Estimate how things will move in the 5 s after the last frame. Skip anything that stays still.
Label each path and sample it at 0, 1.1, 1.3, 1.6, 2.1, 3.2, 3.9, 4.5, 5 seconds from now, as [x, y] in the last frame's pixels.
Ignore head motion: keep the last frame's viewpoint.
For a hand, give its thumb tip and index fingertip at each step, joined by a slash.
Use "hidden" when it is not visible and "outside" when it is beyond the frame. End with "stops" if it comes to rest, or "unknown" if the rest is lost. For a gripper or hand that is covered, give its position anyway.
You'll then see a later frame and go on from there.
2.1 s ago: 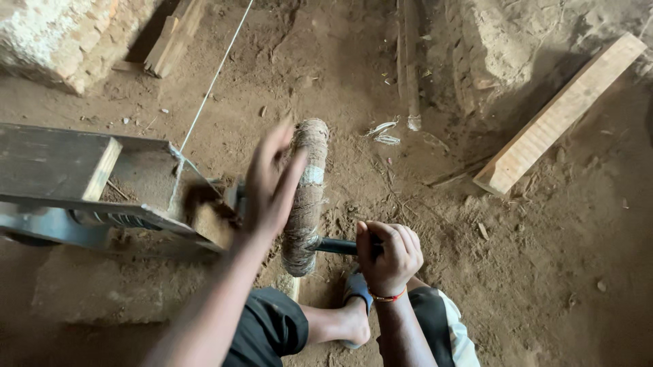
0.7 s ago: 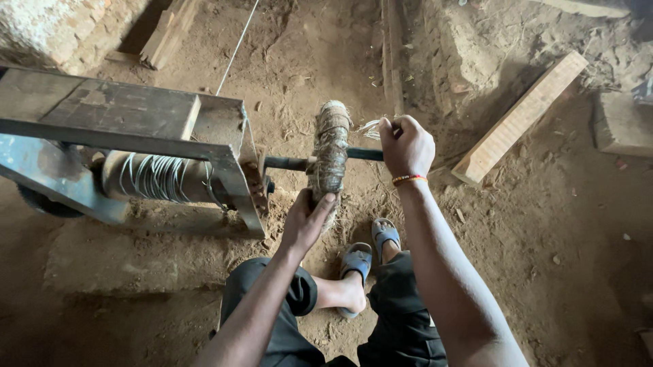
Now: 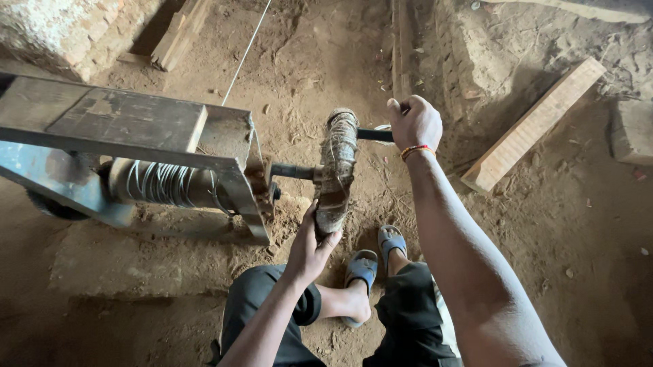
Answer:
rope-wrapped winch handwheel with crank handle: [336, 173] [335, 171] [335, 170] [338, 168] [339, 167] [326, 181] [321, 181] [327, 168] [327, 167]
left hand: [339, 230]/[323, 199] [346, 223]/[312, 191] [352, 213]/[317, 179] [357, 196]/[323, 160] [361, 161]/[326, 124] [356, 126]/[326, 115] [347, 107]/[332, 109] [340, 169]/[336, 120] [341, 173]/[334, 128]
right hand: [390, 102]/[402, 111] [378, 95]/[389, 102] [375, 98]/[385, 106] [374, 100]/[382, 108] [363, 117]/[370, 127] [346, 166]/[355, 161] [340, 183]/[350, 182] [339, 194]/[346, 192] [337, 203]/[346, 200]

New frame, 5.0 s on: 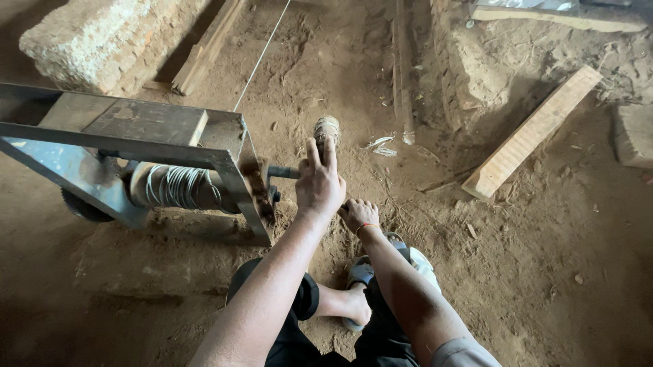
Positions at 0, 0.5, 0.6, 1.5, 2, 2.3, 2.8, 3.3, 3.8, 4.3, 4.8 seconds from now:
rope-wrapped winch handwheel with crank handle: [325, 173] [321, 175] [322, 175] [325, 177] [330, 184] [335, 180] [336, 181] [333, 182] [327, 172] [325, 180] [325, 178]
left hand: [334, 176]/[325, 134] [326, 182]/[323, 142] [326, 183]/[325, 142] [329, 164]/[332, 122] [338, 144]/[329, 121] [341, 138]/[336, 135] [344, 141]/[337, 140] [349, 139]/[335, 138] [300, 205]/[298, 205] [316, 236]/[318, 213] [323, 241]/[317, 218]
right hand: [338, 209]/[348, 207] [334, 220]/[346, 218] [334, 223]/[345, 221] [342, 243]/[350, 236] [348, 242]/[354, 233] [351, 234]/[358, 227] [360, 206]/[365, 203] [366, 177]/[372, 180] [369, 149]/[376, 157] [366, 130]/[376, 141] [365, 114]/[377, 125]

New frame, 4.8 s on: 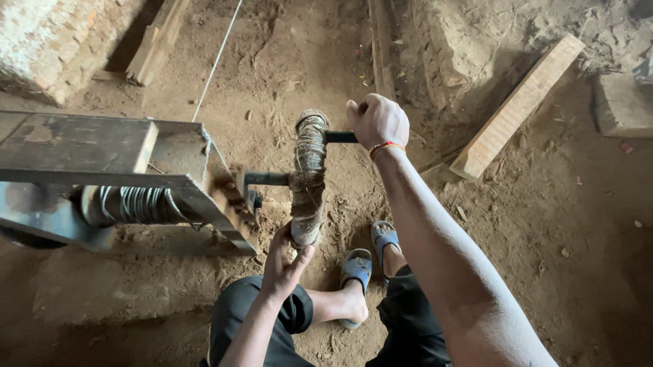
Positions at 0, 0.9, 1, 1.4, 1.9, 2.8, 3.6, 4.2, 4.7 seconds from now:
rope-wrapped winch handwheel with crank handle: [308, 178] [311, 177] [312, 176] [311, 178] [310, 173] [297, 188] [295, 192] [301, 182] [300, 186]
left hand: [311, 249]/[303, 222] [318, 236]/[297, 207] [318, 235]/[291, 203] [318, 222]/[285, 192] [316, 189]/[286, 160] [316, 127]/[295, 114] [302, 169]/[300, 128] [253, 129]/[235, 101] [220, 131]/[195, 139]
right hand: [349, 104]/[362, 115] [347, 92]/[357, 101] [347, 92]/[357, 101] [344, 100]/[355, 110] [338, 107]/[348, 120] [318, 197]/[328, 195] [318, 236]/[336, 237] [330, 112]/[349, 121] [317, 218]/[330, 216]

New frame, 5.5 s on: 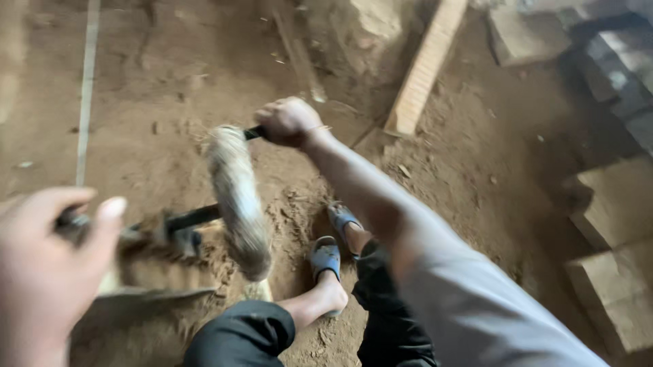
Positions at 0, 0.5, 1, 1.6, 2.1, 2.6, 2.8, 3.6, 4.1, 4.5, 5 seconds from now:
rope-wrapped winch handwheel with crank handle: [239, 202] [242, 179] [244, 151] [258, 180] [261, 180] [250, 178] [252, 184] [260, 193] [249, 173] [244, 186] [236, 200]
left hand: [116, 207]/[89, 205] [115, 164]/[102, 174] [118, 117]/[117, 132] [134, 174]/[114, 186] [112, 167]/[102, 189] [111, 162]/[94, 185] [128, 162]/[111, 182] [162, 205]/[121, 195] [152, 185]/[111, 183] [148, 183]/[114, 187] [113, 198]/[82, 190]
right hand: [262, 128]/[271, 125] [284, 215]/[289, 212] [304, 174]/[307, 162] [247, 149]/[252, 135] [274, 160]/[279, 155] [300, 245]/[306, 232] [311, 229]/[313, 216] [266, 148]/[272, 140] [283, 228]/[288, 217] [297, 234]/[302, 221] [265, 191]/[280, 177]

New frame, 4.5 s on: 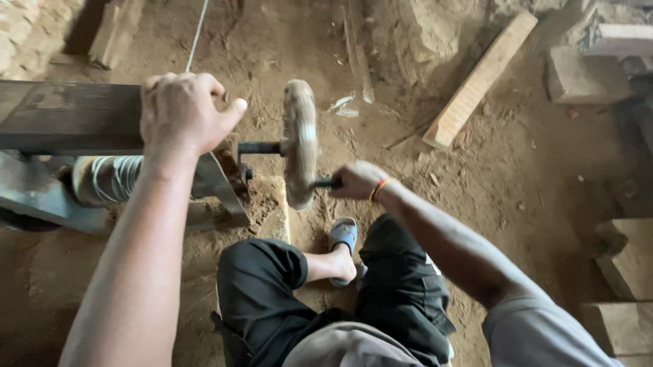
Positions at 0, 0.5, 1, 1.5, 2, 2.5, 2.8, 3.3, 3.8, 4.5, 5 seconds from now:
rope-wrapped winch handwheel with crank handle: [299, 145] [293, 147] [282, 151] [285, 170] [299, 147] [306, 153] [308, 157] [303, 157] [305, 148] [304, 166] [305, 158]
left hand: [243, 106]/[220, 104] [209, 121]/[190, 111] [191, 156]/[175, 148] [203, 145]/[187, 139] [235, 108]/[217, 110] [248, 115]/[224, 105] [251, 112]/[227, 102] [243, 108]/[224, 115] [246, 106]/[226, 111] [255, 114]/[234, 104] [248, 104]/[230, 109]
right hand: [332, 194]/[338, 187] [317, 146]/[331, 139] [302, 106]/[319, 98] [311, 187]/[324, 185] [333, 205]/[337, 196] [333, 102]/[338, 97] [324, 118]/[331, 114] [319, 204]/[327, 199] [342, 152]/[350, 152] [323, 125]/[333, 120] [319, 188]/[327, 183]

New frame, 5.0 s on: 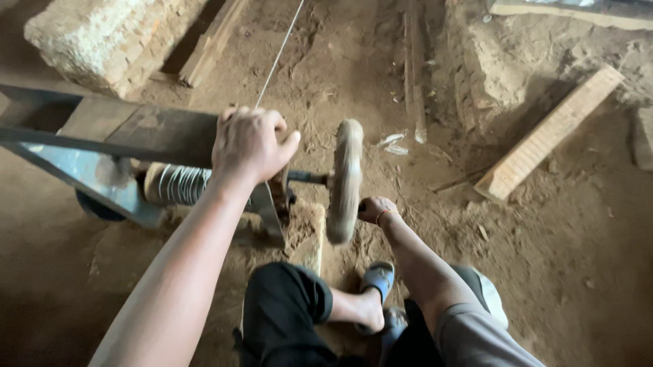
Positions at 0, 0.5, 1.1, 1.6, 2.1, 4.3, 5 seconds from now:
rope-wrapped winch handwheel with crank handle: [345, 181] [347, 171] [346, 186] [343, 177] [351, 168] [346, 165] [341, 195]
left hand: [297, 133]/[279, 136] [297, 126]/[281, 130] [302, 141]/[283, 132] [294, 129]/[276, 132] [298, 124]/[280, 127] [292, 120]/[272, 109] [303, 137]/[283, 121]
right hand: [354, 213]/[362, 209] [383, 201]/[392, 200] [376, 144]/[383, 144] [357, 221]/[364, 217] [390, 196]/[396, 192] [373, 154]/[379, 154] [369, 166]/[374, 163]

